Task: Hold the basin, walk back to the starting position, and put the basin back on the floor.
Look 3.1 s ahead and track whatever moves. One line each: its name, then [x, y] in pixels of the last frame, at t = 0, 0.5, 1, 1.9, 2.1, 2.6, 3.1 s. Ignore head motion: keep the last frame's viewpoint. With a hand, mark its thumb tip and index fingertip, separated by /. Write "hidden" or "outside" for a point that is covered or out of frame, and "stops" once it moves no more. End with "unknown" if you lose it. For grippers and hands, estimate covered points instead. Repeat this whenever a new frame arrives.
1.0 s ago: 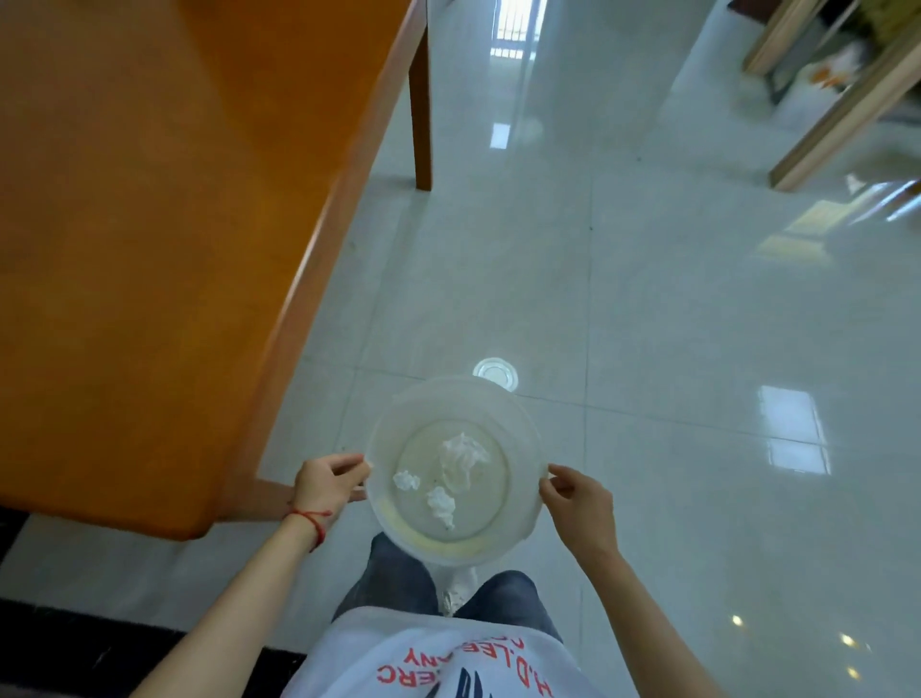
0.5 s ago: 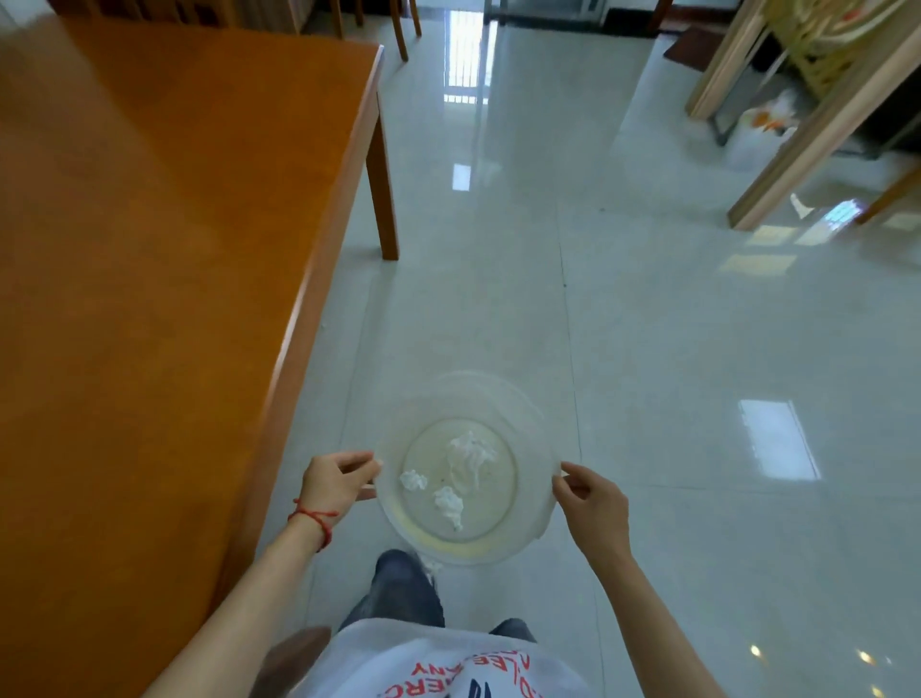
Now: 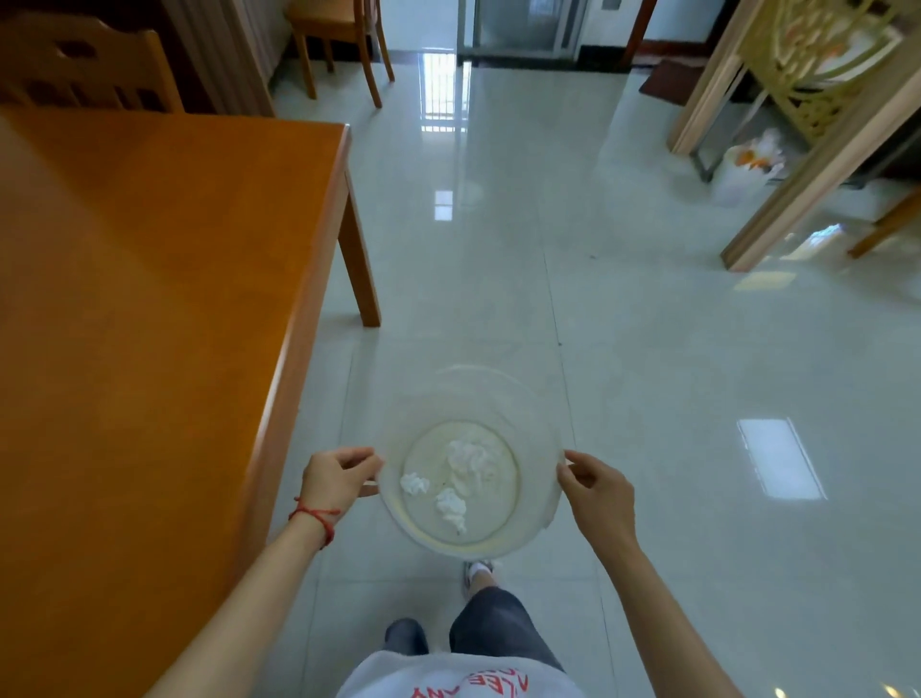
translucent plastic basin with crumpled tissues: [469, 462] [465, 298] [432, 229] [428, 281] [421, 298] [413, 312] [411, 319]
left hand: [380, 462]/[372, 453] [397, 302]/[390, 303] [382, 225]/[377, 230] [391, 288]/[386, 290] [388, 303]/[384, 306] [384, 316]/[379, 318] [383, 325]/[379, 327]
right hand: [558, 460]/[553, 452] [533, 288]/[532, 285] [487, 223]/[487, 224] [466, 273]/[466, 273] [457, 290]/[457, 289] [445, 308]/[445, 307] [443, 313]/[444, 313]

